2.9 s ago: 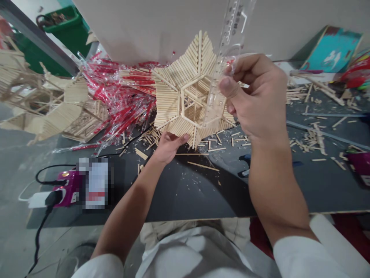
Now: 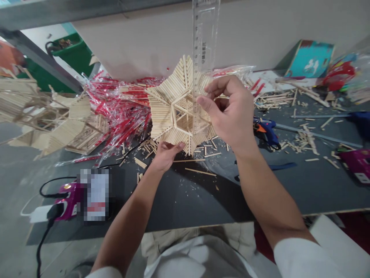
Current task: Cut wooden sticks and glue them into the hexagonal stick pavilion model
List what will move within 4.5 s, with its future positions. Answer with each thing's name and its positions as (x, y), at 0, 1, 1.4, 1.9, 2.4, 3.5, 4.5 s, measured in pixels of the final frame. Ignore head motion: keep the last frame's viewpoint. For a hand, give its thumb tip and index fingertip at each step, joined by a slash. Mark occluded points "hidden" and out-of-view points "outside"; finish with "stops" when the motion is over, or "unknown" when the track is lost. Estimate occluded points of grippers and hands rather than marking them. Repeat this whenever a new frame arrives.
left hand: (185, 145)/(175, 150) (185, 145)/(179, 146) (185, 145)/(181, 142) (185, 145)/(176, 151) (185, 145)/(178, 147) (185, 146)/(176, 152) (185, 145)/(179, 147)

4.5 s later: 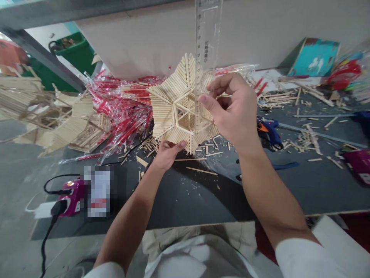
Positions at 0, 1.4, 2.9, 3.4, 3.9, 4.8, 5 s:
clear plastic ruler: (207, 62) (223, 156) (213, 171) (204, 201) (206, 196) (201, 198) (200, 199)
thin wooden stick: (202, 171) (202, 171) (196, 169) (196, 164) (197, 171) (190, 165) (189, 166)
left hand: (186, 144)/(181, 146) (180, 160)/(182, 160) (172, 158)/(174, 157) (187, 168)/(189, 168) (190, 168)/(189, 163) (190, 168)/(187, 170) (189, 167)/(187, 168)
right hand: (199, 95)/(208, 92) (203, 158)/(209, 154) (195, 177)/(198, 169) (199, 172)/(201, 172) (191, 168)/(199, 170) (189, 172)/(197, 171) (188, 172)/(197, 172)

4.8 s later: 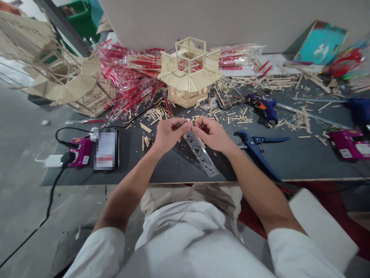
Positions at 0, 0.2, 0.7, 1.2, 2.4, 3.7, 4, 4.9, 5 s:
left hand: (193, 123)/(190, 130) (192, 122)/(190, 128) (194, 123)/(190, 130) (188, 118)/(187, 125) (188, 119)/(184, 127) (187, 120)/(184, 127) (186, 119)/(185, 126) (183, 130)/(189, 130) (182, 131)/(188, 131)

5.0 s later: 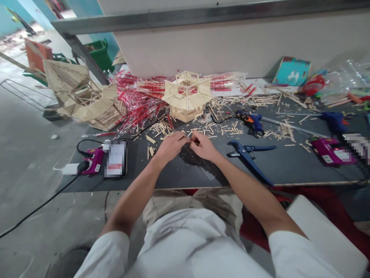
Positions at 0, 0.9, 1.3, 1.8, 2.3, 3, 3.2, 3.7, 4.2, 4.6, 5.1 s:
thin wooden stick: (190, 139) (191, 139) (192, 139) (192, 139) (193, 139) (193, 138) (193, 138) (193, 138) (197, 139) (200, 132) (188, 131)
left hand: (182, 142)/(187, 141) (182, 142)/(186, 142) (183, 142)/(188, 141) (184, 141)/(188, 141) (184, 142)/(188, 140) (184, 141)/(188, 140) (184, 140)/(189, 139) (186, 141)/(190, 140) (190, 141)/(192, 139) (187, 137)/(188, 134) (184, 136)/(189, 131)
right hand: (190, 144)/(195, 143) (191, 143)/(196, 143) (192, 142)/(197, 142) (193, 143)/(197, 143) (193, 143)/(197, 142) (192, 142)/(197, 142) (193, 141)/(198, 141) (193, 142)/(199, 142) (196, 144)/(200, 142) (204, 133)/(204, 131) (238, 159)/(241, 144)

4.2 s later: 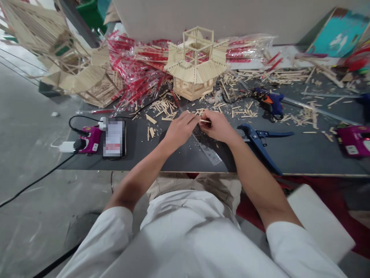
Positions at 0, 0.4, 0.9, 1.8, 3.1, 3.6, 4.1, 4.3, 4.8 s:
blue cutting pliers: (258, 140) (258, 140) (255, 139) (227, 135) (208, 123) stops
thin wooden stick: (203, 120) (208, 111) (194, 109) (198, 117) (198, 117) (197, 117) (197, 116) (196, 117) (194, 115)
left hand: (196, 122)/(198, 120) (193, 117)/(194, 113) (189, 116)/(195, 109) (195, 117)/(196, 115) (195, 120)/(196, 117) (194, 119)/(196, 118) (195, 120)/(196, 117) (193, 119)/(195, 117) (191, 117)/(194, 114)
right hand: (201, 126)/(207, 124) (213, 113)/(213, 111) (249, 144)/(253, 127) (231, 142)/(228, 140) (211, 132)/(208, 131) (210, 132)/(208, 132) (210, 133)/(208, 132) (208, 134)/(207, 138) (206, 134)/(209, 139)

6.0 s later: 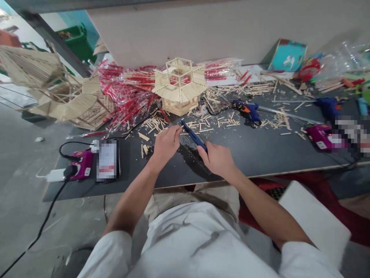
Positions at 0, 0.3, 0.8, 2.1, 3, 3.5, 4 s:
clear plastic ruler: (194, 155) (194, 155) (194, 155) (197, 151) (201, 153) (198, 160) (202, 164)
blue cutting pliers: (195, 138) (217, 137) (233, 141) stops
thin wooden stick: (182, 128) (183, 127) (180, 128) (168, 135) stops
left hand: (179, 131)/(181, 129) (181, 131)/(181, 128) (185, 131)/(183, 123) (192, 147)/(194, 137) (193, 145)/(194, 141) (189, 145)/(195, 140) (192, 141)/(200, 134)
right hand: (198, 147)/(206, 152) (217, 147)/(224, 146) (231, 149)/(243, 136) (191, 137)/(193, 143) (193, 139)/(197, 146) (193, 141)/(198, 147) (201, 134)/(201, 141)

